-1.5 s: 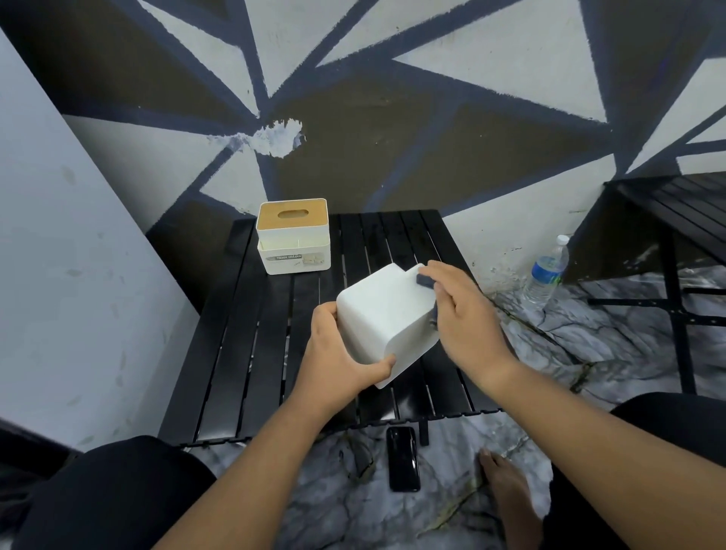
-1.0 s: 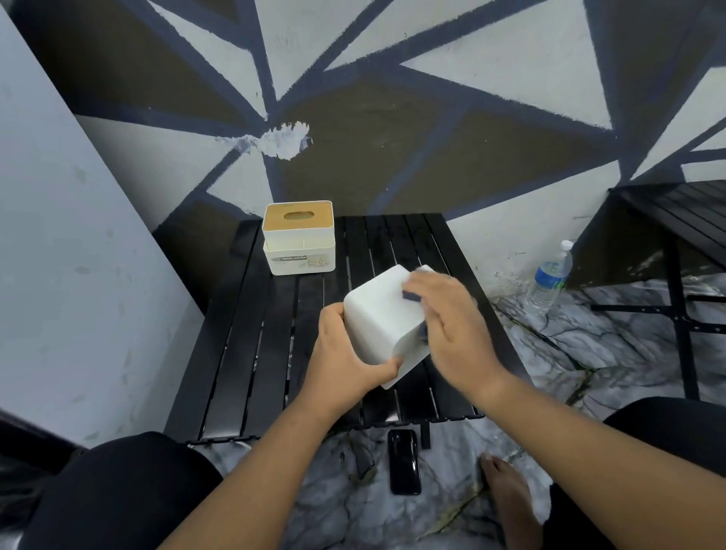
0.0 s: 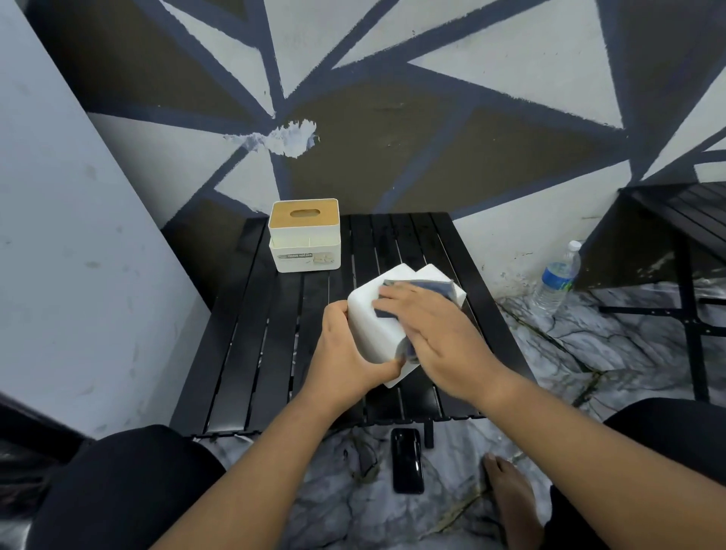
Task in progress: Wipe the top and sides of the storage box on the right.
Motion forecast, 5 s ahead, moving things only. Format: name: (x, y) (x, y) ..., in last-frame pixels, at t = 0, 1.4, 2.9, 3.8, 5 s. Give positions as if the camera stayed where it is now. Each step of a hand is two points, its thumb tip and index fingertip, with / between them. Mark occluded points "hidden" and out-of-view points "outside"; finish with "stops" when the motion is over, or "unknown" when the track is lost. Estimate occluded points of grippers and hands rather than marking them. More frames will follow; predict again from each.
dark blue-gray cloth: (429, 290) (428, 283) (427, 285) (409, 288) (406, 277)
left hand: (410, 354)/(359, 308) (408, 346)/(351, 284) (405, 334)/(361, 273) (392, 365)/(344, 306) (393, 352)/(354, 315)
right hand: (408, 318)/(376, 303) (448, 292)/(420, 276) (442, 283)/(419, 267) (428, 295)/(401, 276) (423, 281)/(398, 262)

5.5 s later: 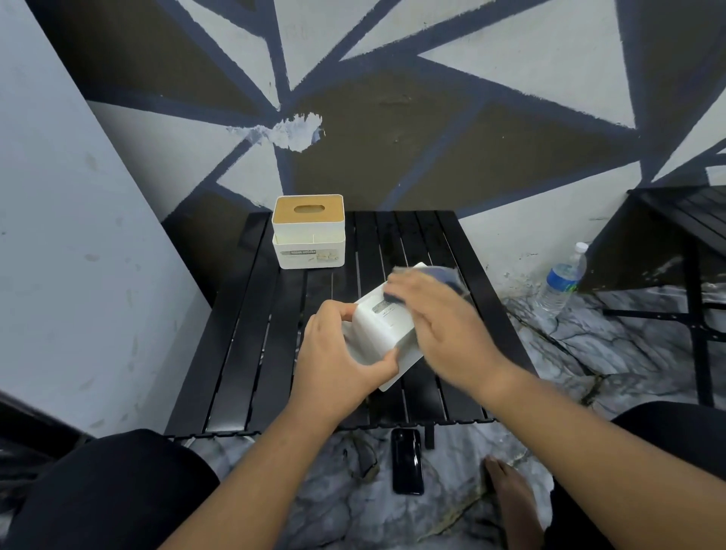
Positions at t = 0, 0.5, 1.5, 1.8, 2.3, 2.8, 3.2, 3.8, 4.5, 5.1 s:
white storage box with wooden lid: (390, 323) (388, 321) (400, 315) (392, 317) (400, 313) (417, 319) (418, 317) stops
dark blue-gray cloth: (438, 279) (425, 285) (431, 279) (430, 274) (422, 270) (427, 267) (443, 265) (430, 278) (489, 319) (493, 327)
left hand: (400, 352)/(359, 315) (404, 349)/(361, 315) (402, 346)/(358, 311) (406, 346)/(361, 312) (402, 344)/(360, 309) (400, 349)/(399, 322) (386, 334)/(393, 312) (399, 327)/(387, 314) (415, 338)/(389, 304) (433, 353)/(387, 298)
right hand: (417, 307)/(386, 285) (410, 317)/(378, 301) (448, 279)/(418, 269) (418, 304)/(385, 293) (443, 271)/(414, 260) (442, 262)/(419, 246) (462, 252)/(439, 238) (450, 289)/(424, 278) (487, 302)/(471, 292) (493, 312)/(479, 302)

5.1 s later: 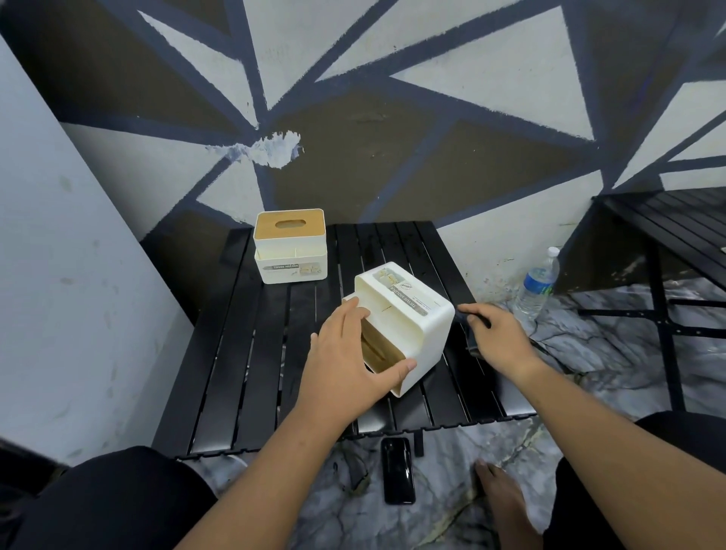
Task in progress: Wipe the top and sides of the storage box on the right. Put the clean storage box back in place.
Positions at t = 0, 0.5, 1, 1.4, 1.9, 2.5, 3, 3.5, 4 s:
white storage box with wooden lid: (404, 327) (383, 320) (387, 316) (383, 314) (369, 318) (356, 312) (359, 321) (359, 319) (389, 259)
left hand: (414, 360)/(369, 309) (356, 345)/(350, 300) (370, 333)/(361, 308) (362, 325)/(362, 327) (312, 302)/(320, 302) (319, 322)/(312, 303) (325, 353)/(311, 329) (341, 355)/(326, 308) (373, 283)/(361, 246)
right hand: (472, 318)/(458, 308) (472, 321)/(457, 313) (425, 279)/(416, 266) (396, 263)/(387, 255) (395, 277)/(395, 264) (390, 318)/(400, 297) (393, 356)/(403, 341) (381, 349)/(391, 302) (409, 280)/(418, 243)

